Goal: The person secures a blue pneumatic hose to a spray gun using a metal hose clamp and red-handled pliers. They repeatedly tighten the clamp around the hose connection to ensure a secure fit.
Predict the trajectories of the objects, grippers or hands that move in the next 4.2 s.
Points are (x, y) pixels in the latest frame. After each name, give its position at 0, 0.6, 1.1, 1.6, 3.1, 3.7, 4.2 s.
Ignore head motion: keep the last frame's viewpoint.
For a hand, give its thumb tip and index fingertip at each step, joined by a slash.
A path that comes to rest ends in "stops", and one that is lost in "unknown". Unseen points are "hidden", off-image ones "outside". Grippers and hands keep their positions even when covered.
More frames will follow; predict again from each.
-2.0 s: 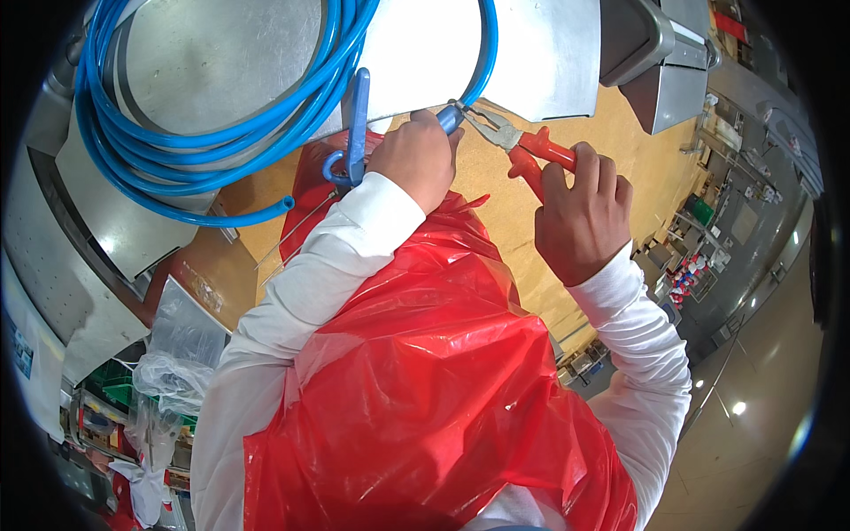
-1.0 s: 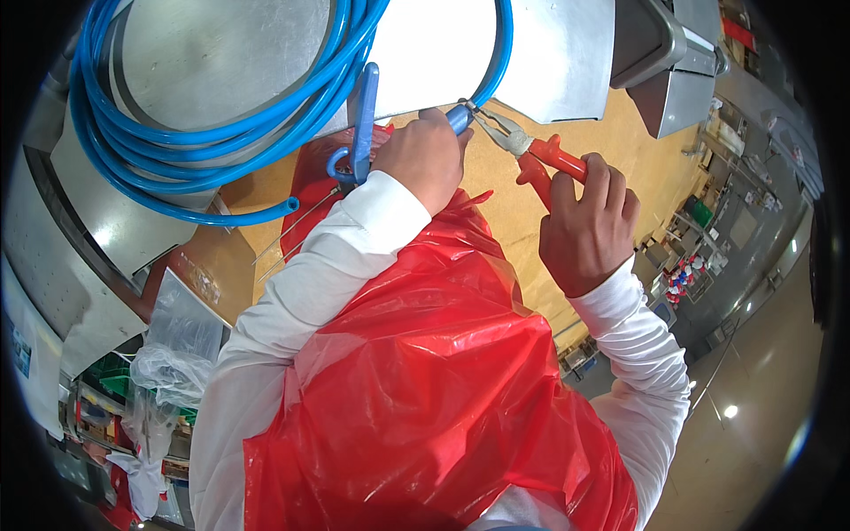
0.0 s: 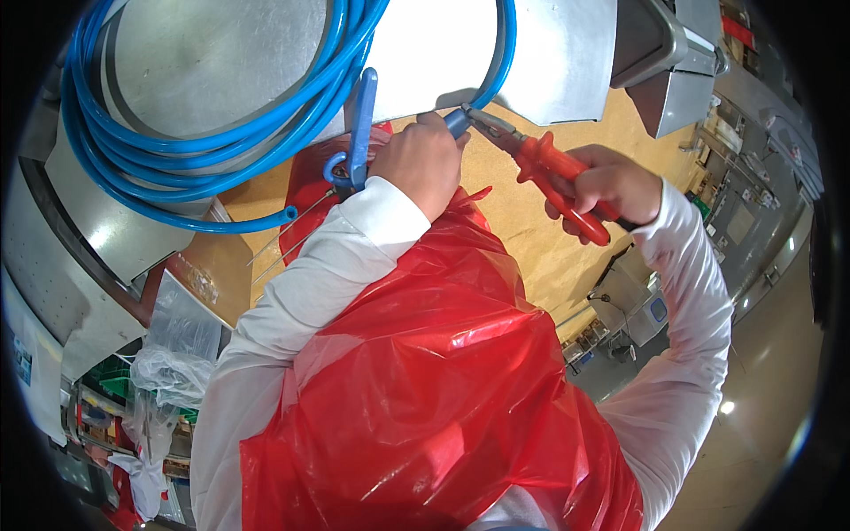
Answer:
red-handled pliers: (534, 154) (568, 126) (568, 81) stops
blue spray gun: (381, 159) (374, 156) (458, 253) (483, 285) (455, 317) (418, 343) (504, 361)
coiled blue pneumatic hose: (250, 146) (234, 148) (376, 243) (435, 328) (359, 346) (362, 416) (467, 447)
left hand: (460, 137)/(430, 143) (465, 151)/(429, 150) (541, 267)/(497, 241) (529, 291)/(541, 233) (494, 340)/(504, 344) (462, 333)/(470, 320) (545, 343)/(568, 342)
right hand: (578, 200)/(556, 196) (576, 167)/(576, 145) (594, 208)/(625, 192) (592, 279)/(603, 283) (522, 412)/(495, 394) (484, 419)/(474, 467) (556, 407)/(584, 398)

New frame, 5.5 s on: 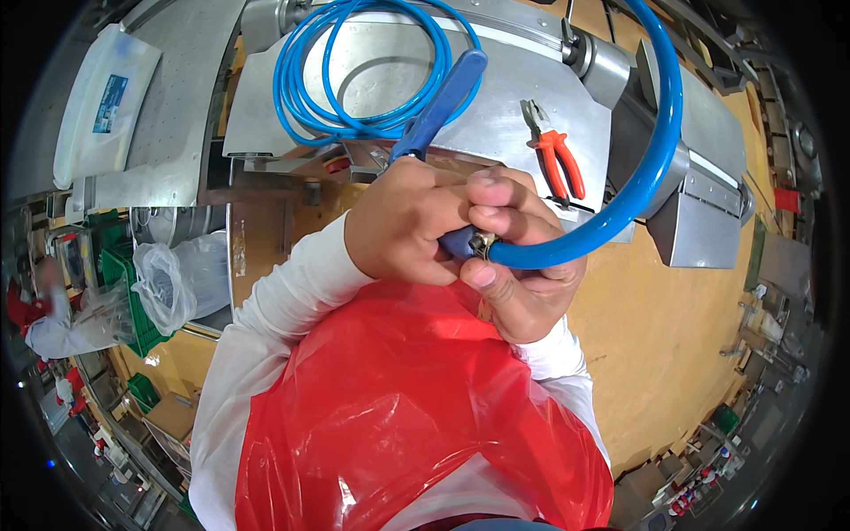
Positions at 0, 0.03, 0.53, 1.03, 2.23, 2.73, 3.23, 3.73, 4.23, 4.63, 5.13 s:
blue spray gun: (432, 206) (432, 205) (442, 189) (451, 193) (409, 204) (415, 213) (418, 221) (418, 202) (456, 135) (433, 183) (451, 196)
coiled blue pneumatic hose: (365, 127) (366, 127) (379, 113) (381, 111) (389, 98) (403, 101) (405, 98) (426, 93) (406, 62) (372, 119) (374, 125)
left hand: (470, 263)/(479, 226) (471, 262)/(479, 225) (473, 253)/(491, 213) (477, 249)/(493, 210) (276, 258)/(294, 219) (260, 263)/(281, 228) (276, 292)/(289, 237) (312, 256)/(316, 218) (508, 165)/(474, 159) (465, 197)/(446, 189) (484, 210)/(466, 213)
right hand: (450, 280)/(471, 223) (449, 279)/(470, 221) (451, 258)/(484, 210) (461, 252)/(515, 208) (560, 252)/(503, 216) (588, 249)/(514, 214) (598, 240)/(524, 214) (604, 221)/(542, 186) (586, 214)/(555, 185) (541, 217)/(529, 231) (492, 207)/(482, 197)

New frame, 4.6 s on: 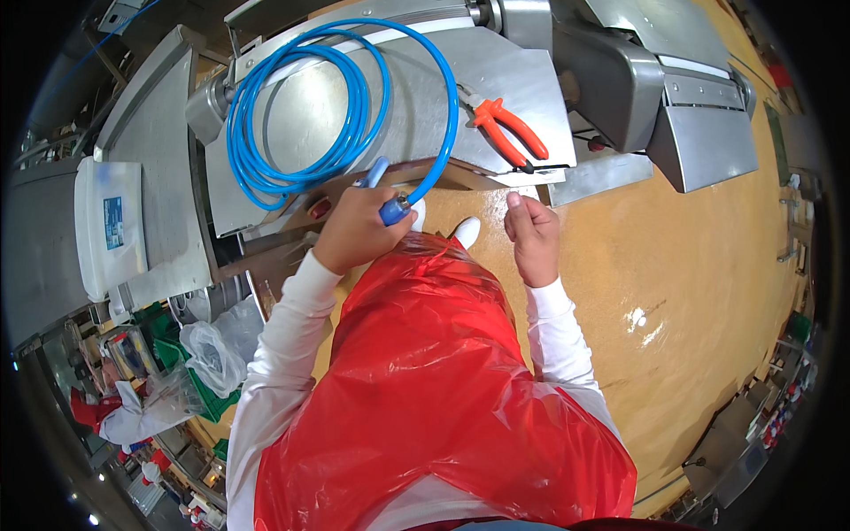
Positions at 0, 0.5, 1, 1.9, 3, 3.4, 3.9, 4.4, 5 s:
red-handled pliers: (489, 114) (489, 114) (489, 114) (506, 127) (563, 190) (556, 138) (547, 131) stops
blue spray gun: (381, 210) (409, 214) (407, 218) (397, 209) (443, 134) (445, 143) stops
coiled blue pneumatic hose: (303, 177) (310, 180) (306, 179) (287, 182) (321, 165) stops
left hand: (416, 212)/(397, 210) (445, 215)/(432, 223) (445, 231)/(437, 224) (441, 222)/(437, 192) (492, 128)/(497, 104) (500, 130)/(500, 107) stops
right hand: (508, 200)/(504, 218) (448, 210)/(438, 203) (441, 196)/(430, 214) (510, 161)/(533, 131) (566, 225)/(573, 213) (577, 170)/(577, 162) (572, 160)/(578, 155) (574, 155)/(583, 151) (573, 165)/(577, 158)

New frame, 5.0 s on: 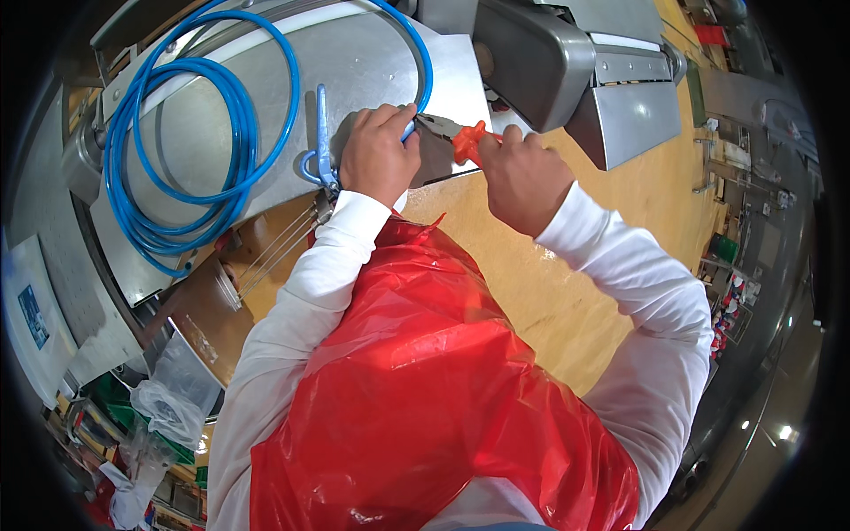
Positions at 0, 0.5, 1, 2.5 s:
red-handled pliers: (467, 141) (492, 160) (469, 142) (474, 142)
right hand: (497, 172)/(501, 163) (521, 206)/(514, 193) (509, 170)/(510, 158) (509, 174)/(508, 156)

